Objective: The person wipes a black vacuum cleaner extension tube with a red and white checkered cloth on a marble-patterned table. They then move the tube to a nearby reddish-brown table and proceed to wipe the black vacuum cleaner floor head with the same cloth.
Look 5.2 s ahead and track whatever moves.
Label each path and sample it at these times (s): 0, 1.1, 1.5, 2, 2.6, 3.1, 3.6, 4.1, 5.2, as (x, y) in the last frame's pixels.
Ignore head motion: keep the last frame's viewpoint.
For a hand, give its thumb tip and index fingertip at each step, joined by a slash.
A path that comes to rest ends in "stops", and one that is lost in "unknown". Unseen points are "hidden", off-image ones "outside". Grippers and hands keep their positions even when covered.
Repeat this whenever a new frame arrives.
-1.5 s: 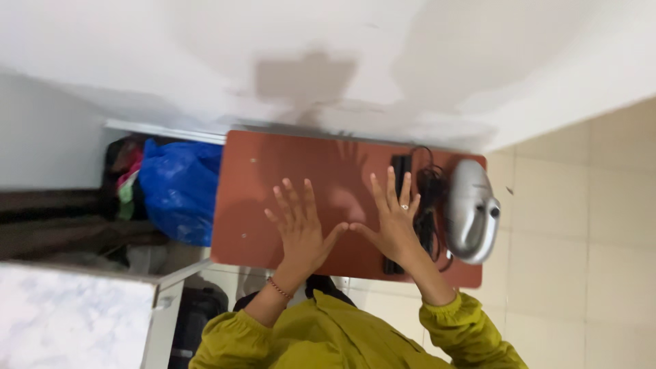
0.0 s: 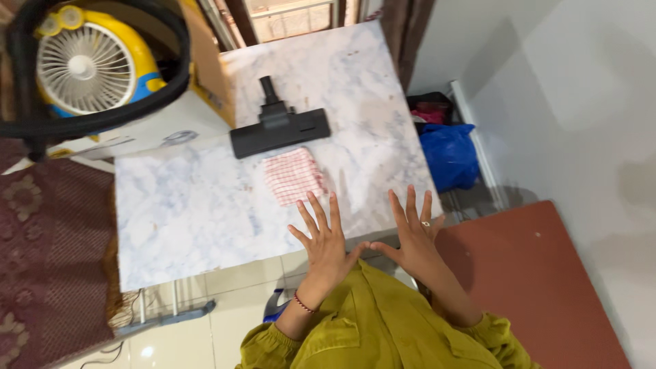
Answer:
black vacuum floor head: (279, 127) (279, 127) (279, 127) (279, 127) (279, 127) (279, 127) (274, 76) (275, 110) (263, 156)
red and white checkered cloth: (294, 176) (294, 176) (294, 176) (294, 176) (294, 176) (299, 126) (297, 122) (288, 123) (267, 151)
left hand: (367, 247)/(329, 196) (308, 170)/(266, 131) (306, 163)/(269, 123) (288, 148)/(259, 107) (282, 134)/(259, 100) (274, 101)/(252, 64) (268, 105)/(248, 72) (265, 138)/(247, 103) (258, 180)/(229, 154)
right hand: (369, 248)/(391, 195) (309, 172)/(316, 122) (306, 165)/(309, 117) (291, 151)/(293, 111) (284, 138)/(283, 107) (277, 142)/(276, 114) (287, 121)/(280, 111) (285, 118)/(279, 106) (242, 164)/(235, 146)

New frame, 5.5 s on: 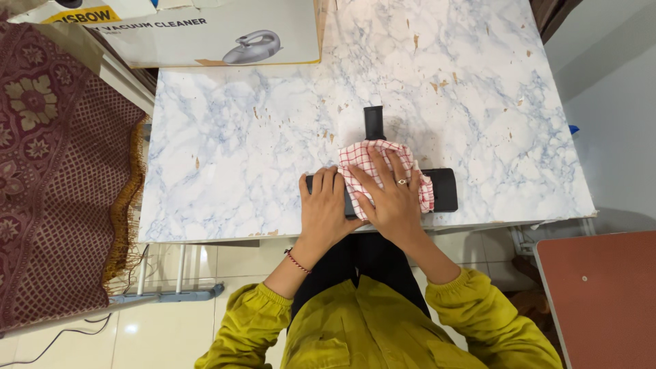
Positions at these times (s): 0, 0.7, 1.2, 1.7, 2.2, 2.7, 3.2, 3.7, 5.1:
red and white checkered cloth: (382, 177) (382, 179) (382, 179) (383, 180) (384, 179) (384, 177) (386, 178) (388, 180) (427, 178)
right hand: (357, 195)/(353, 168) (347, 203)/(352, 170) (351, 202)/(351, 170) (354, 201)/(353, 171) (355, 198)/(352, 169) (355, 198)/(353, 169) (364, 194)/(355, 169) (368, 194)/(358, 170) (408, 189)/(407, 166)

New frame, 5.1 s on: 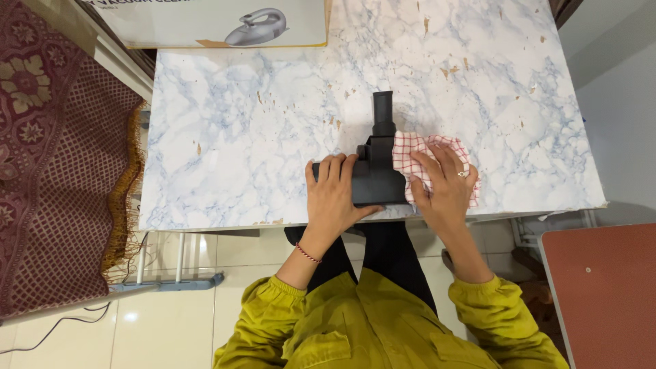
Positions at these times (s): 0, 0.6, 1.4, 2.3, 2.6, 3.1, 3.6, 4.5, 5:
red and white checkered cloth: (433, 167) (451, 164) (456, 163) (460, 162) (460, 162) (464, 148) (402, 171) (421, 130) (380, 161)
left hand: (381, 210)/(352, 156) (380, 211)/(351, 158) (379, 212)/(351, 158) (380, 211)/(350, 159) (379, 211)/(349, 158) (378, 211)/(349, 158) (375, 213)/(346, 159) (375, 211)/(344, 159) (371, 211)/(341, 163)
right hand: (414, 179)/(414, 156) (445, 171)/(445, 152) (460, 168)/(458, 149) (463, 165)/(459, 146) (463, 165)/(460, 146) (468, 155)/(464, 133) (386, 187)/(379, 164) (422, 129)/(412, 118) (362, 181)/(351, 158)

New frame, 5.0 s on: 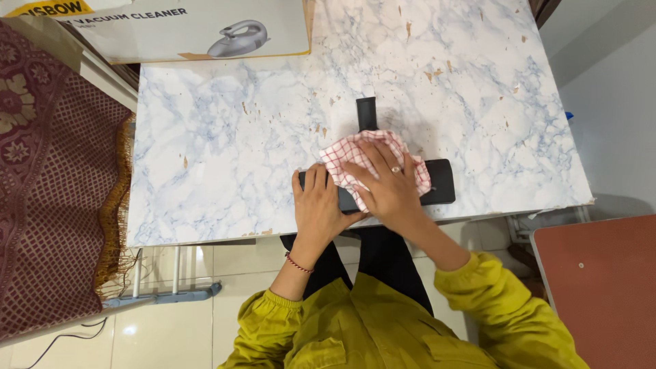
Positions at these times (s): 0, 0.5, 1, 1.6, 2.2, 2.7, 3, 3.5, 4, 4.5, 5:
red and white checkered cloth: (374, 167) (422, 176) (461, 139) (421, 149) (416, 162) (430, 161) (457, 150) (415, 162) (425, 137) (378, 141) (412, 123)
right hand: (357, 187)/(346, 164) (408, 188)/(406, 166) (467, 138)/(465, 118) (420, 144)/(422, 144) (401, 173)/(404, 146) (432, 165)/(435, 146) (459, 148)/(460, 132) (407, 171)/(407, 150) (429, 142)/(431, 123) (371, 139)/(369, 121) (420, 127)/(416, 104)

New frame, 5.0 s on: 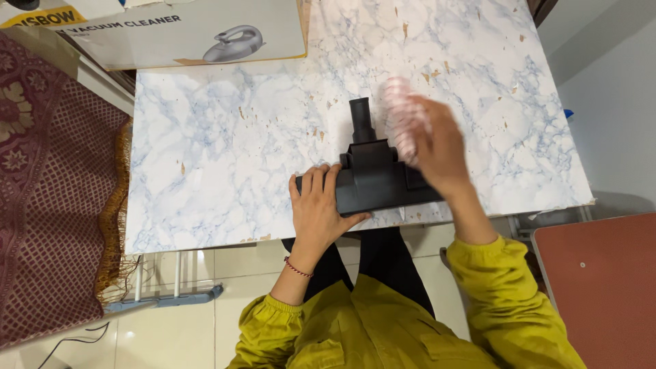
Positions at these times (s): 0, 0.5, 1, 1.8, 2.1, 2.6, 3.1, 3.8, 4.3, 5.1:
black vacuum floor head: (373, 180) (373, 179) (372, 178) (374, 180) (374, 181) (373, 180) (366, 173) (369, 173) (370, 173) (361, 169)
red and white checkered cloth: (407, 119) (407, 156) (434, 141) (455, 151) (403, 168) (445, 164) (373, 167) (437, 141) (429, 155) (400, 144)
left hand: (369, 217)/(336, 167) (368, 216)/(337, 165) (368, 215)/(336, 164) (369, 217)/(338, 166) (369, 217)/(338, 166) (368, 216)/(336, 166) (356, 206)/(329, 164) (365, 206)/(332, 160) (366, 207)/(333, 162) (370, 218)/(329, 163)
right hand: (415, 123)/(411, 100) (400, 158)/(400, 138) (444, 141)/(447, 122) (460, 144)/(467, 129) (391, 181)/(397, 153) (450, 160)/(454, 145) (357, 184)/(351, 159) (437, 151)/(434, 130) (421, 161)/(420, 141) (389, 158)/(383, 132)

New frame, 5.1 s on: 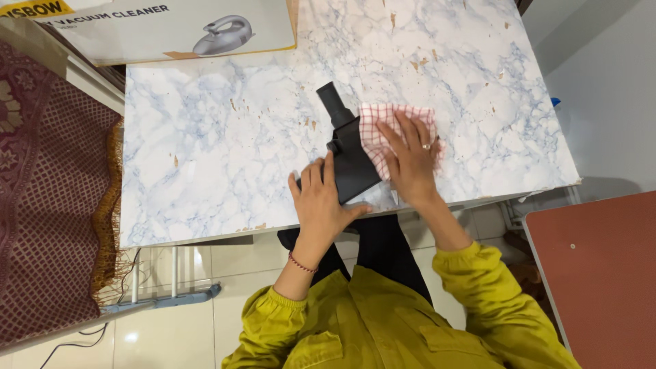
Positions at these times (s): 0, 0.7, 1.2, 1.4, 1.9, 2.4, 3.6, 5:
black vacuum floor head: (359, 161) (367, 151) (370, 153) (373, 152) (374, 150) (370, 146) (369, 143) (348, 147)
red and white checkered cloth: (398, 136) (364, 93) (357, 141) (373, 138) (382, 118) (384, 175) (414, 170) (368, 134)
left hand: (369, 210)/(327, 156) (358, 192)/(354, 172) (327, 158)/(316, 135) (335, 159)/(323, 139) (338, 159)/(321, 144) (337, 159)/(318, 148) (339, 161)/(321, 152) (325, 160)/(300, 120)
right hand: (387, 151)/(380, 124) (373, 93)/(366, 81) (346, 165)/(338, 135) (368, 154)/(364, 131) (389, 124)/(385, 101) (391, 182)/(372, 169) (415, 187)/(414, 158) (357, 141)/(351, 120)

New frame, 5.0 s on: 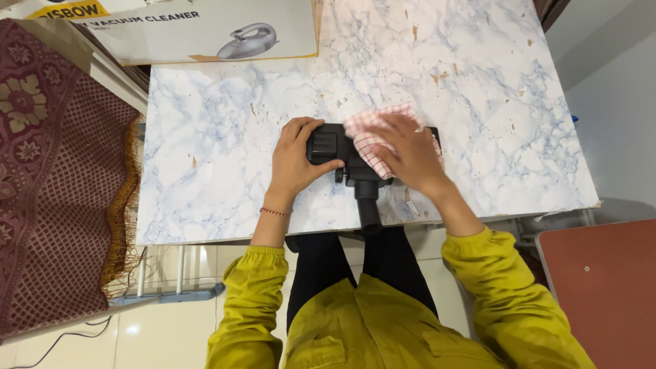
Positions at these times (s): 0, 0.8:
red and white checkered cloth: (387, 139) (434, 114)
right hand: (376, 146)/(371, 125) (436, 111)/(437, 102)

